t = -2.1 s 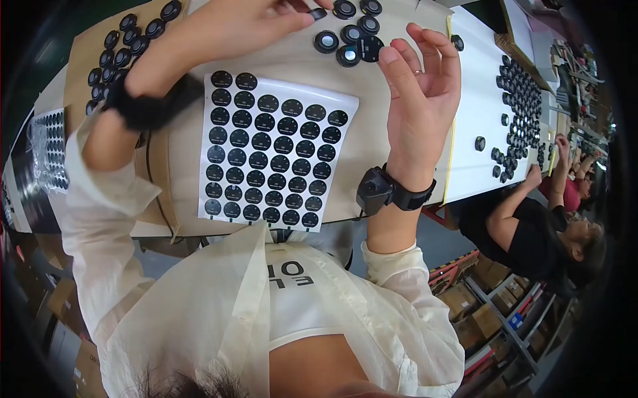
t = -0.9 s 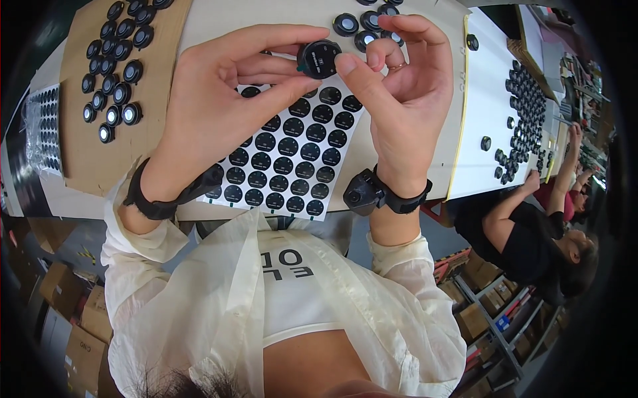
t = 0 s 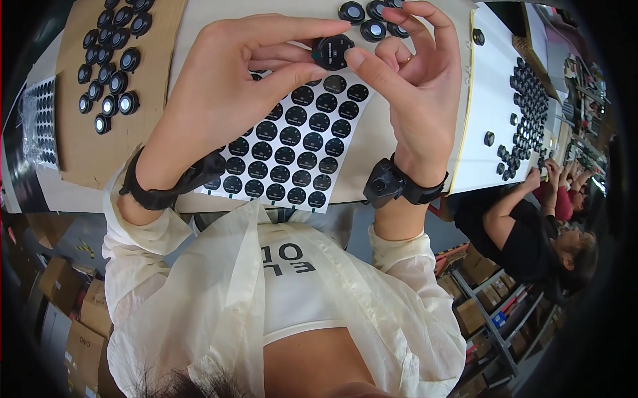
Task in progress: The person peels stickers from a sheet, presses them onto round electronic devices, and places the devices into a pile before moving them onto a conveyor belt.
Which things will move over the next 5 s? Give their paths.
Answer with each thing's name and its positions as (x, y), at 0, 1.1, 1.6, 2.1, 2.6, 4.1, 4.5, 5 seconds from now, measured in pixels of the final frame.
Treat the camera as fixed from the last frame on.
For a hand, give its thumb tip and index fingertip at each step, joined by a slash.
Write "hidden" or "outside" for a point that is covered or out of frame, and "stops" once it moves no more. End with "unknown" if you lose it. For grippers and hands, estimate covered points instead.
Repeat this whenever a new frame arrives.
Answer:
white sheet of round black stickers: (287, 141) (287, 141) (287, 141) (263, 132) (274, 136) (296, 126) stops
round black device: (331, 52) (184, 27) hidden hidden hidden hidden hidden hidden
round black device: (351, 13) (351, 13) (351, 13) hidden hidden (312, 45) (318, 45) (318, 44)
round black sticker: (236, 35) (236, 35) (236, 35) (242, 40) (251, 51) (340, 39) (332, 40) (325, 42)
round black sticker: (265, 40) (265, 40) (265, 40) (260, 50) outside (346, 21) stops
left hand: (310, 70)/(341, 28) (183, 42)/(190, 23) (181, 52)/(193, 11) (244, 50)/(253, 1) (272, 52)/outside (308, 66)/(307, 7) (313, 71)/(314, 15) (307, 70)/(312, 17)
right hand: (361, 65)/(416, 14) (396, 38)/(421, 22) (346, 44)/(358, 12) (290, 48)/outside (302, 36)/outside (358, 46)/(398, 9) (353, 47)/(395, 10) (339, 49)/(384, 14)

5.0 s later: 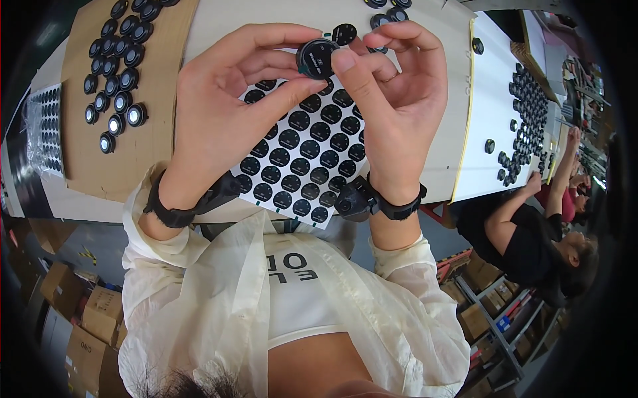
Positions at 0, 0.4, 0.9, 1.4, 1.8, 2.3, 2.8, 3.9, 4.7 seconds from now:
round black device: (316, 59) (318, 59) (288, 54) (139, 61) hidden hidden hidden hidden hidden
round black device: outside outside outside outside outside (327, 66) (319, 69) (316, 66) (305, 77)
round black sticker: (344, 34) (360, 23) (374, 19) (451, 42) (421, 43) (349, 69) (328, 69) (322, 64) (311, 72)
left hand: (306, 85)/(309, 33) (302, 82)/(308, 36) (258, 70)/(272, 43) (156, 45)/(162, 32) outside (308, 94)/(325, 34) (302, 89)/(308, 42) (295, 89)/(306, 37) (295, 90)/(310, 47)
right hand: (337, 64)/(380, 27) (332, 67)/(378, 33) (341, 58)/(403, 26) (454, 55)/(491, 54) (432, 45)/(473, 41) (372, 68)/(428, 29) (349, 71)/(410, 30) (341, 69)/(397, 27) (323, 75)/(371, 24)

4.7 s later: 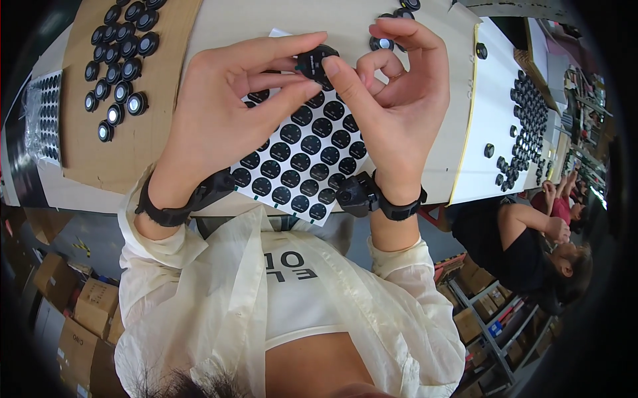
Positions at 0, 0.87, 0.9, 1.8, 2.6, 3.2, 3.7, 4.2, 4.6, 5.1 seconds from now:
white sheet of round black stickers: (299, 142) (299, 142) (299, 142) (311, 126) (288, 131) (295, 122) (298, 127) (302, 132) (300, 137) (300, 124)
round black device: (317, 66) (163, 22) (160, 22) (155, 27) stops
round black sticker: (327, 80) (327, 80) (327, 80) (336, 69) (312, 51) (331, 61) (345, 81) (351, 83) (350, 92) (386, 114)
round black sticker: (349, 94) (349, 94) (350, 93) (368, 81) (342, 67) (365, 79) (372, 101) (376, 58) (377, 27) (405, 46)
round black sticker: hidden hidden hidden (393, 93) (372, 84) (373, 115) (406, 38) (424, 26) (436, 17) (463, 25)
round black sticker: hidden hidden hidden (410, 103) (385, 153) (439, 83) (467, 66) hidden hidden hidden
left hand: (303, 82)/(320, 40) (167, 44)/(175, 24) (170, 46)/(178, 24) (295, 66)/outside (277, 34)/outside (306, 52)/outside (319, 65)/outside (318, 83)/outside (318, 95)/outside (316, 67)/(322, 13)
right hand: (332, 69)/(382, 20) (356, 80)/(381, 30) (357, 89)/(376, 34) (400, 101)/(423, 53) (365, 165)/(397, 192) (384, 128)/(472, 62) (384, 105)/(458, 36) (380, 97)/(408, 48) (369, 91)/(384, 81) (410, 103)/(422, 99)

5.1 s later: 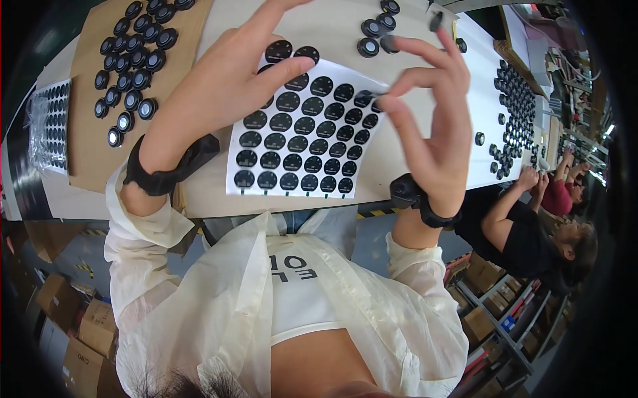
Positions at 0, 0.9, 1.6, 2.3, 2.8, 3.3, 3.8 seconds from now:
round black device: (368, 47) (374, 38) (333, 47) (331, 47) (331, 47) (312, 43) (175, 46)
round black sticker: (379, 103) (432, 49) (349, 52) (336, 51) (332, 51) (313, 45) hidden
round black sticker: (389, 44) (427, 12) (347, 17) (336, 21) (337, 21) (350, 15) (447, 46)
round black sticker: (436, 20) hidden hidden hidden hidden hidden (446, 27)
round black sticker: hidden hidden hidden hidden hidden (356, 43) (430, 45)
left hand: (315, 69)/(318, 23) (367, 32)/(370, 20) (318, 76)/(325, 26) (318, 71)/(325, 29) (316, 69)/(322, 31) (288, 56)/(297, 29) (167, 65)/(175, 49)
right hand: (399, 94)/(409, 89) (440, 55)/(435, 51) (360, 59)/(357, 53) (344, 56)/(345, 52) (338, 57)/(346, 55) (337, 58)/(372, 32) (459, 56)/(473, 54)

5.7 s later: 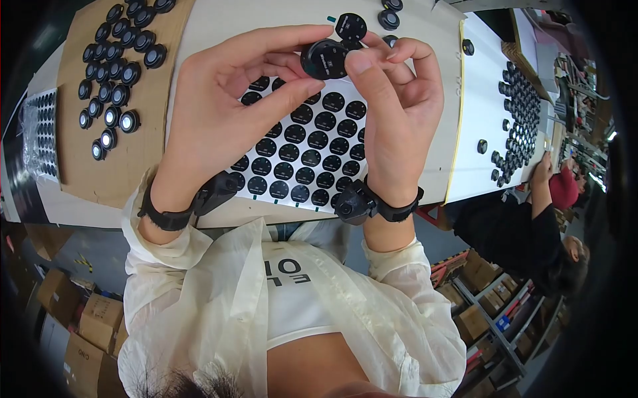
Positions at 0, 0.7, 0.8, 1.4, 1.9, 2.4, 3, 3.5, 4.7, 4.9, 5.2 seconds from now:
round black device: (320, 60) (322, 62) (320, 62) (319, 62) (318, 65) (311, 58) (153, 79) hidden (137, 88) stops
round black device: hidden hidden hidden hidden hidden hidden outside outside (300, 76) stops
round black sticker: (332, 60) (331, 62) (339, 64) (339, 61) (324, 64) (315, 53) hidden hidden hidden hidden hidden
round black sticker: (350, 27) (350, 38) (354, 37) (352, 39) (343, 42) (354, 33) (424, 24) (453, 51) (311, 76) stops
round black sticker: hidden hidden hidden hidden hidden hidden (416, 45) hidden (323, 53) stops
left hand: (308, 91)/(319, 33) (308, 92)/(319, 35) (308, 90)/(319, 37) (305, 89)/(318, 37) (302, 90)/(317, 38) (298, 72)/(308, 36) (153, 99)/(159, 82) outside (294, 99)/(294, 47) (294, 99)/(296, 46) (285, 99)/(292, 48)
right hand: (350, 67)/(388, 53) (349, 65)/(395, 66) (354, 66)/(402, 72) (355, 61)/(402, 72) (339, 65)/(390, 76) (323, 68)/(369, 82) (425, 49)/(460, 43) (465, 62)/(485, 63) (335, 79)/(381, 33) (332, 80)/(380, 35) (328, 78)/(374, 40)

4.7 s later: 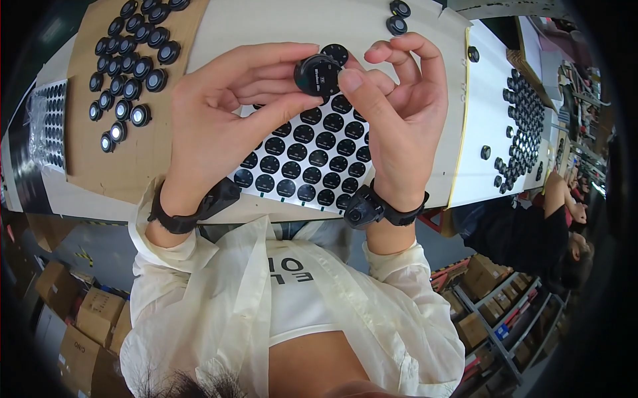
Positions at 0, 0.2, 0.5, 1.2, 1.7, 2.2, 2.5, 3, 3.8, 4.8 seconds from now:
round black device: (313, 76) (316, 76) (314, 75) (288, 76) (157, 98) hidden hidden hidden (142, 92) (142, 92)
round black device: (397, 25) (397, 25) (397, 25) (397, 25) (397, 25) (397, 25) (383, 21) (347, 12) (311, 71) (301, 73)
round black sticker: (323, 77) (322, 76) (319, 74) (291, 73) hidden hidden hidden hidden hidden hidden
round black sticker: (335, 55) (334, 54) (332, 54) (365, 50) (448, 64) (444, 74) (432, 72) (407, 68) (325, 70) (303, 71)
left hand: (306, 98)/(308, 48) (306, 98)/(310, 47) (297, 97)/(306, 49) (269, 95)/(275, 67) (156, 119)/(160, 105) (379, 28)/(392, 16) (398, 31)/(396, 25) (336, 27)/(369, 6) (308, 97)/(301, 41) (294, 93)/(291, 45)
right hand: (346, 80)/(390, 38) (343, 81)/(389, 40) (339, 79)/(383, 45) (335, 69)/(373, 48) (469, 74)/(485, 69) (457, 80)/(483, 79) unknown

